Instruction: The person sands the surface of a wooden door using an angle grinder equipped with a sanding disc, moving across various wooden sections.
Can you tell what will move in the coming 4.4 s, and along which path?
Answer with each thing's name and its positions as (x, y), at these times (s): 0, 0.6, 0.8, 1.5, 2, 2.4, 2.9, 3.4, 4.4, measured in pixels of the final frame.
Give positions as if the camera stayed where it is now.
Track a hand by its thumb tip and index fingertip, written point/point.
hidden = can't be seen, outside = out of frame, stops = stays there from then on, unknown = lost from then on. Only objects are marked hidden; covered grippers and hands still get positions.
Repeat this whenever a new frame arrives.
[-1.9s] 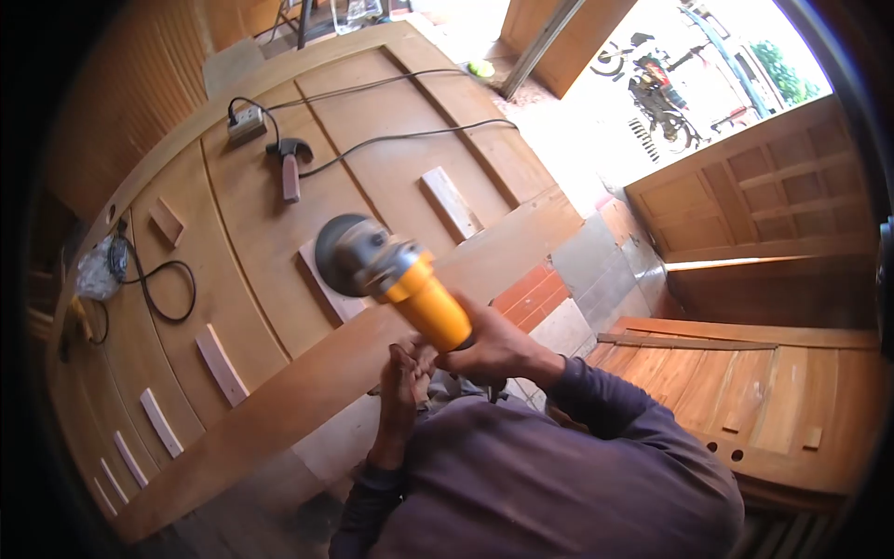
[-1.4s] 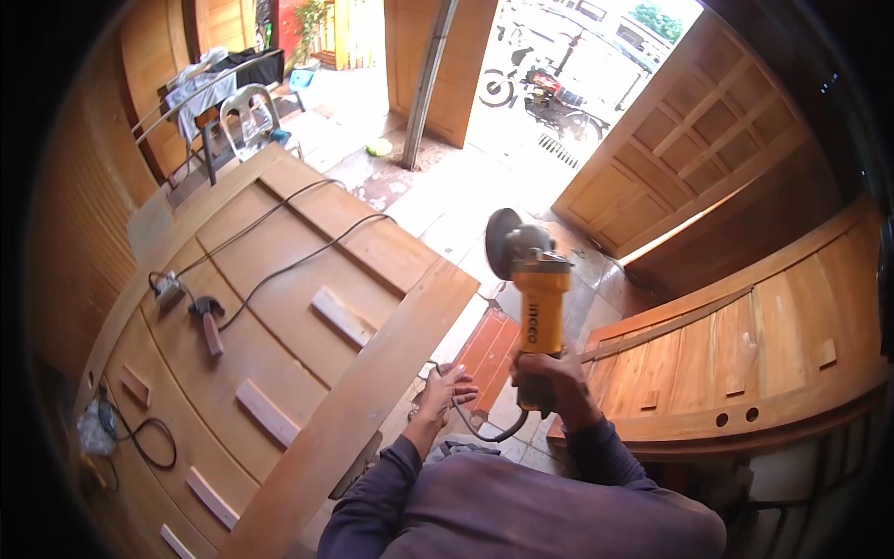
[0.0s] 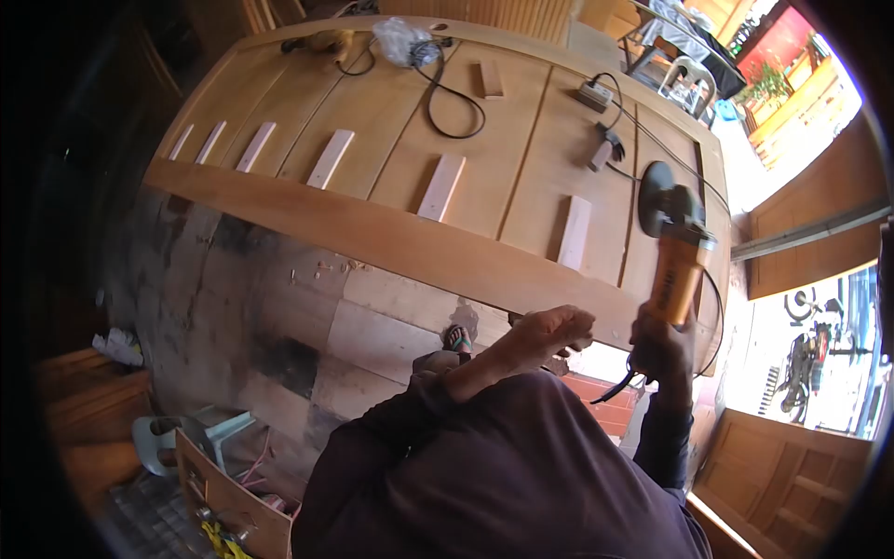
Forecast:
yellow angle grinder: (682, 257) (523, 213) (514, 208) (468, 211) (484, 192) (476, 200) (491, 177) (497, 163) (487, 157)
left hand: (586, 324)/(591, 322) (559, 244)/(548, 237) (553, 230)/(545, 225) (507, 215)/(506, 219) (520, 197)/(520, 206) (513, 202)/(514, 210) (527, 183)/(525, 190) (531, 169)/(530, 177) (522, 163)/(523, 173)
right hand: (650, 319)/(654, 303) (540, 275)/(534, 227) (537, 263)/(529, 216) (498, 256)/(488, 212) (507, 236)/(502, 196) (504, 239)/(495, 201) (516, 221)/(509, 185) (519, 206)/(514, 175) (508, 196)/(504, 168)

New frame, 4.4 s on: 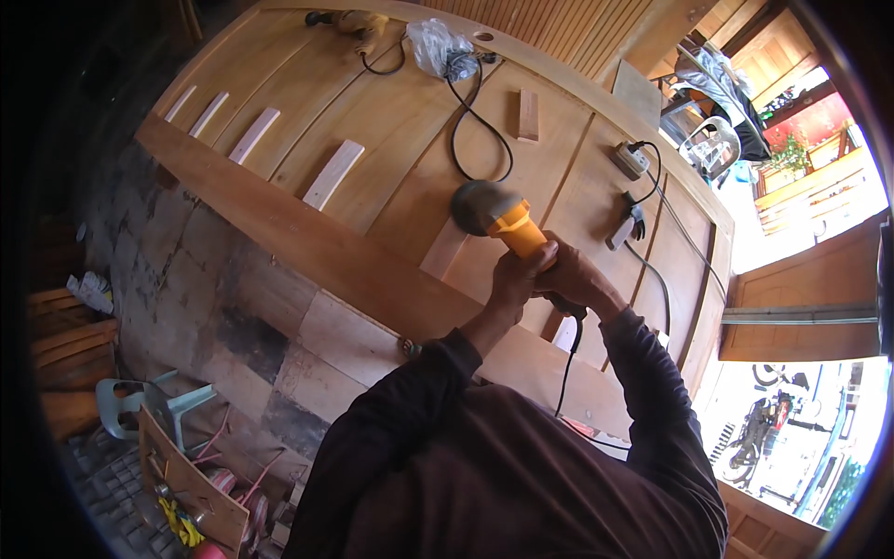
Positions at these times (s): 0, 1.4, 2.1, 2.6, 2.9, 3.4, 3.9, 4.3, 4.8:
yellow angle grinder: (513, 225) (499, 236) (501, 248) (525, 296) (506, 289) (500, 280) (499, 280) (503, 277) (514, 261)
left hand: (549, 245)/(545, 249) (525, 253)/(517, 260) (537, 273)/(520, 279) (560, 326)/(542, 315) (546, 313)/(538, 308) (537, 298)/(535, 296) (537, 299)/(533, 298) (542, 297)/(535, 290) (551, 280)/(543, 276)
right hand: (526, 279)/(528, 242) (520, 299)/(525, 263) (517, 296)/(520, 272) (531, 354)/(538, 304) (523, 344)/(524, 295) (518, 331)/(517, 285) (517, 330)/(516, 285) (520, 328)/(520, 283) (532, 310)/(530, 271)

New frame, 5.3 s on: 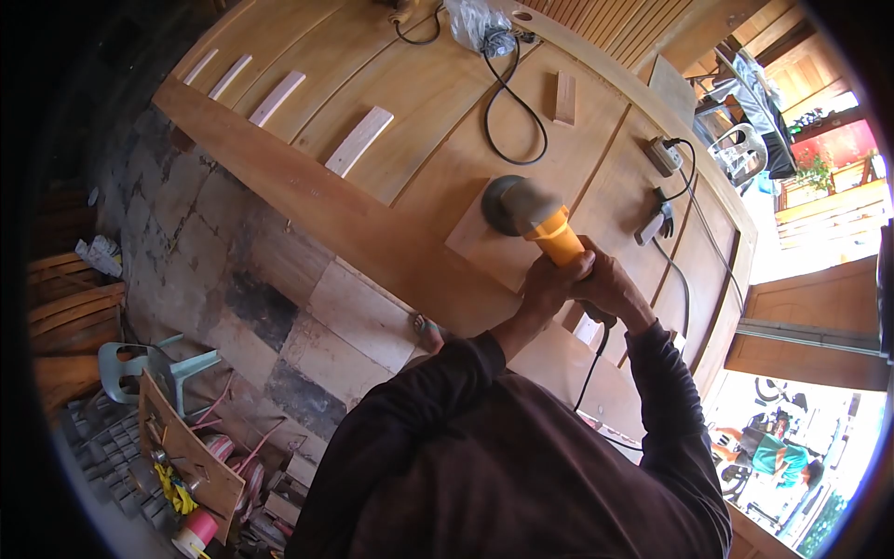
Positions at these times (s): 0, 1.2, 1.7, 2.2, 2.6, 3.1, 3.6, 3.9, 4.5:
yellow angle grinder: (552, 231) (529, 246) (516, 247) (535, 220) (544, 210) (537, 227) (528, 246) (548, 218) (540, 223)
left hand: (588, 255)/(579, 252) (570, 267)/(561, 266) (560, 267)/(553, 263) (572, 242)/(566, 241) (580, 232)/(576, 235) (574, 251)/(563, 252) (569, 268)/(560, 264) (585, 242)/(575, 247) (579, 241)/(567, 243)
right hand: (561, 288)/(564, 246) (543, 305)/(546, 257) (539, 307)/(535, 256) (551, 278)/(549, 236) (555, 268)/(558, 232) (546, 290)/(551, 249) (543, 305)/(547, 261) (558, 278)/(559, 240) (553, 280)/(554, 243)

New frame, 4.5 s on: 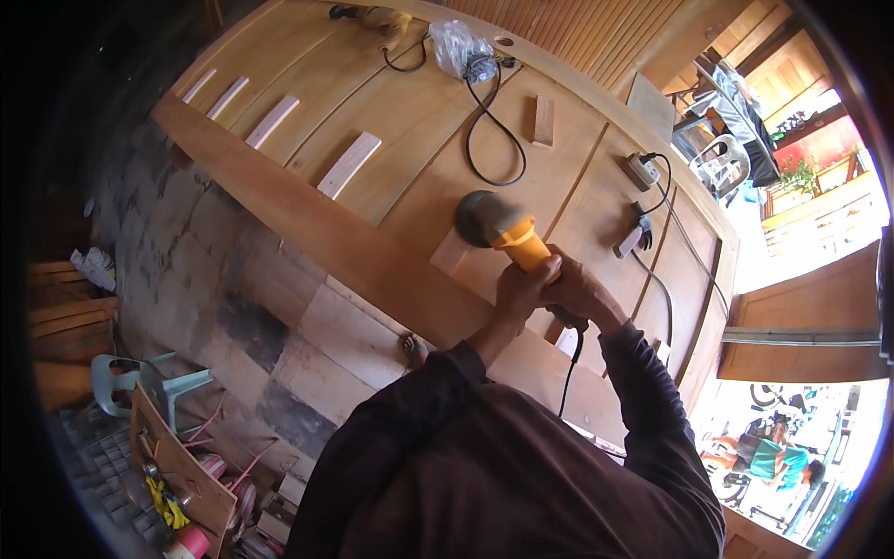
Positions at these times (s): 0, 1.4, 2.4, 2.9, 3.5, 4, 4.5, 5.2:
yellow angle grinder: (518, 239) (526, 233) (625, 314) (569, 293) (395, 223) (364, 189) (357, 185) (359, 182)
left hand: (555, 254)/(546, 258) (560, 255)/(551, 262) (639, 356)/(626, 334) (584, 342)/(568, 322) (421, 254)/(424, 254) (394, 201)/(401, 206) (386, 195)/(395, 199) (390, 190)/(396, 197)
right hand: (532, 293)/(532, 258) (534, 292)/(536, 258) (602, 368)/(617, 332) (539, 356)/(560, 315) (385, 287)/(410, 237) (371, 238)/(379, 197) (365, 230)/(372, 189) (367, 228)/(374, 187)

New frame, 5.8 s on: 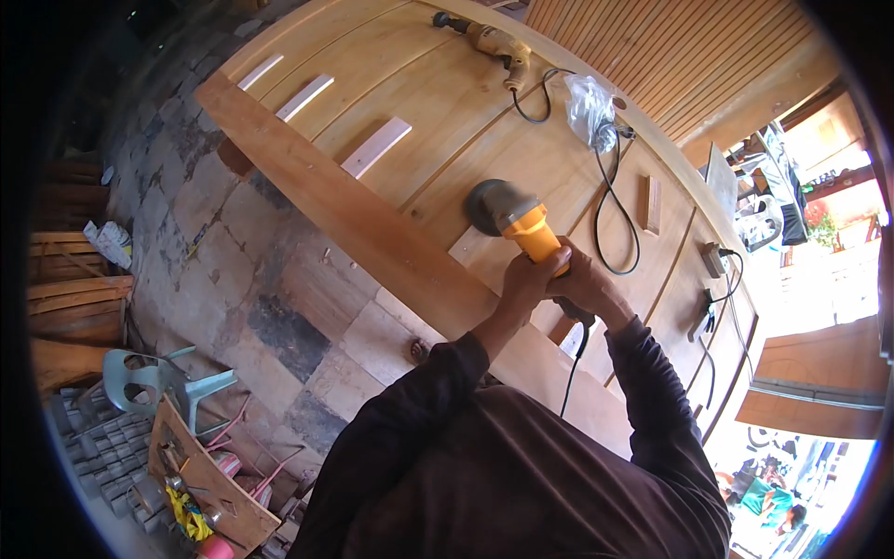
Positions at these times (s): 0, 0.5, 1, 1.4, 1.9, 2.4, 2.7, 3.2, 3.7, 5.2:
yellow angle grinder: (529, 228) (553, 224) (525, 259) (533, 227) (526, 238) (491, 293) (489, 309) (511, 287) (512, 275) (503, 264)
left hand: (564, 251)/(558, 252) (582, 247)/(576, 253) (561, 279)/(554, 281) (567, 250)/(561, 254) (558, 265)/(555, 268) (526, 328)/(520, 315) (528, 339)/(521, 330) (552, 320)/(541, 317) (551, 301)/(546, 299) (539, 285)/(533, 287)
right hand: (539, 286)/(541, 248) (555, 281)/(559, 249) (538, 315)/(543, 273) (544, 287)/(547, 246) (535, 297)/(544, 259) (510, 369)/(524, 318) (511, 375)/(522, 331) (521, 350)/(536, 303) (524, 334)/(531, 291) (512, 322)/(519, 282)

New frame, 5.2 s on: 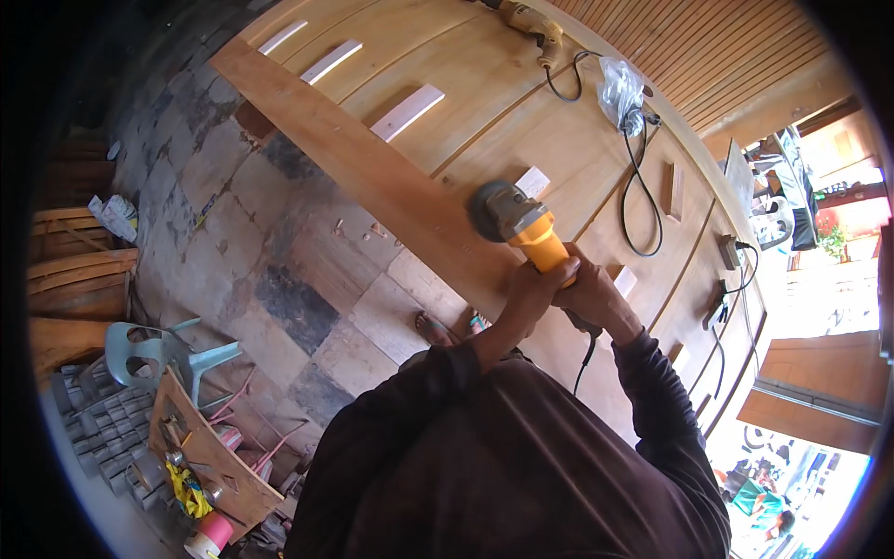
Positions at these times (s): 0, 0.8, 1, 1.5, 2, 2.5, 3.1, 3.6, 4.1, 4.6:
yellow angle grinder: (536, 235) (535, 240) (544, 230) (560, 203) (580, 192) (547, 216) (567, 185) (575, 205) (549, 213) (540, 225)
left hand: (573, 258)/(563, 261) (575, 259)/(568, 260) (581, 253)/(570, 255) (595, 227)/(588, 229) (611, 219)/(605, 222) (586, 238)/(578, 243) (599, 211)/(591, 219) (609, 229)/(602, 233) (585, 237)/(579, 238) (578, 248)/(574, 248)
right hand: (544, 293)/(552, 254) (548, 293)/(556, 252) (553, 287)/(560, 248) (567, 260)/(574, 224) (581, 247)/(586, 217) (561, 272)/(567, 233) (575, 239)/(579, 208) (583, 259)/(589, 227) (561, 270)/(566, 231) (554, 284)/(560, 244)

